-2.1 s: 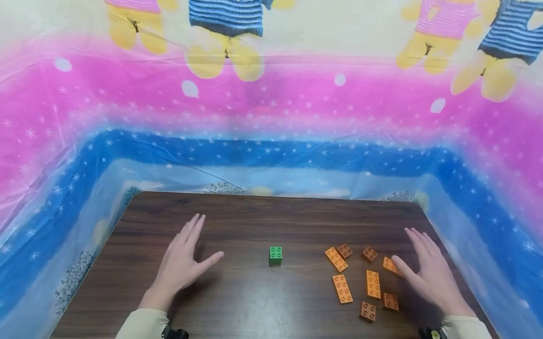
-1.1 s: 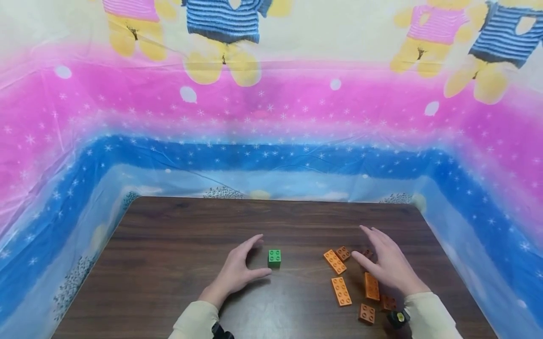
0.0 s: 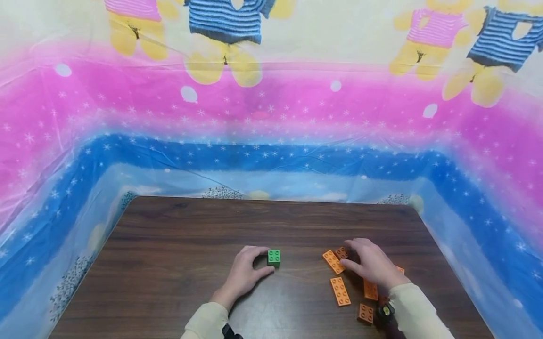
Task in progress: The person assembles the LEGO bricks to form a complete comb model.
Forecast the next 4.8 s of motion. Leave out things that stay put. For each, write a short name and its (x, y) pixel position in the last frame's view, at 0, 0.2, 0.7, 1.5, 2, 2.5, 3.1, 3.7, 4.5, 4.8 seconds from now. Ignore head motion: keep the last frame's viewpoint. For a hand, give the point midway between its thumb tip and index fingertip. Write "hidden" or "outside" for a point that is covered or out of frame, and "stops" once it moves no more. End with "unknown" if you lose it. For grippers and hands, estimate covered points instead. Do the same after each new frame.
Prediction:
small brown square brick: (340, 252) (340, 252) (341, 253) (344, 248) (345, 244) (336, 239) (319, 239) (296, 244) (277, 250) (276, 252)
right hand: (334, 248) (333, 250) (332, 250) (335, 246) (336, 240) (327, 236) (312, 236) (291, 240) (273, 247) (271, 248)

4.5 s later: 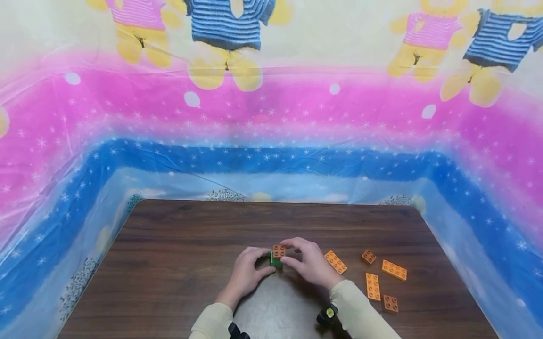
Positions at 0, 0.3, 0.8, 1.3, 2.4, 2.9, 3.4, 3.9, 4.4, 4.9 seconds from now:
right hand: (275, 247) (273, 248) (272, 249) (272, 249) (273, 250) (272, 250) (278, 249) (292, 248) (310, 243) (321, 244)

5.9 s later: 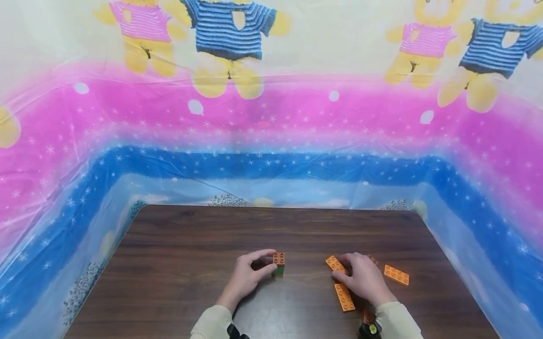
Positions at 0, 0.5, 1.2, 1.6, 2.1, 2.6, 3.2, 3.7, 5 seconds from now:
flat orange rectangular brick: (336, 266) (335, 266) (336, 264) (334, 262) (331, 257) (323, 254) (312, 250) (301, 250) (285, 256)
right hand: (327, 262) (326, 264) (327, 261) (326, 258) (322, 253) (313, 250) (303, 247) (293, 248) (277, 252)

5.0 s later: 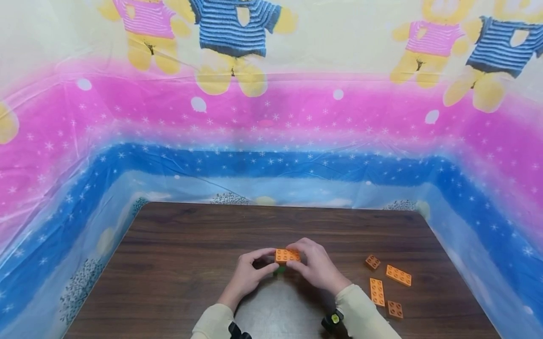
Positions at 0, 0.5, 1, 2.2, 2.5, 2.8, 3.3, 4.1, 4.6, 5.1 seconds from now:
right hand: (279, 251) (278, 252) (279, 252) (279, 253) (279, 252) (285, 250) (312, 249) (363, 251) stops

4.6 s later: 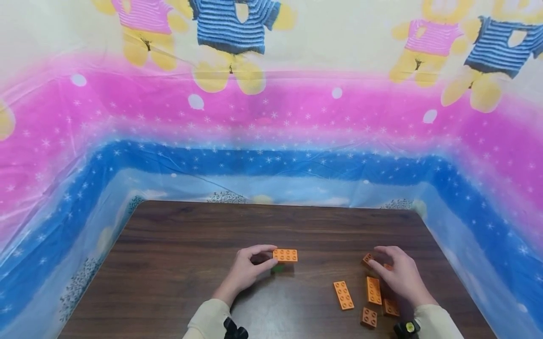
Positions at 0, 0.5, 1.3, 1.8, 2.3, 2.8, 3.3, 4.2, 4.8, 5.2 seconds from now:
small brown square brick: (368, 259) (369, 260) (369, 260) (366, 255) (359, 247) (346, 244) (331, 241) (300, 245) (287, 248) (283, 249)
right hand: (361, 251) (359, 254) (357, 257) (353, 251) (346, 243) (335, 241) (321, 239) (290, 242) (278, 245) (275, 247)

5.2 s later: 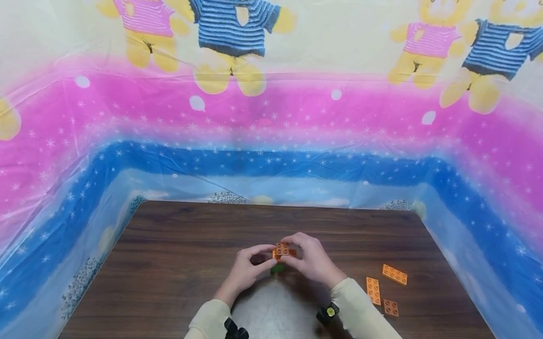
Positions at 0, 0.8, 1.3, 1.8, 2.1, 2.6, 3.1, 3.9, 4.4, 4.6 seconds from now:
right hand: (275, 247) (273, 246) (272, 247) (272, 248) (273, 248) (272, 248) (272, 248) (273, 248) (286, 245) (298, 241)

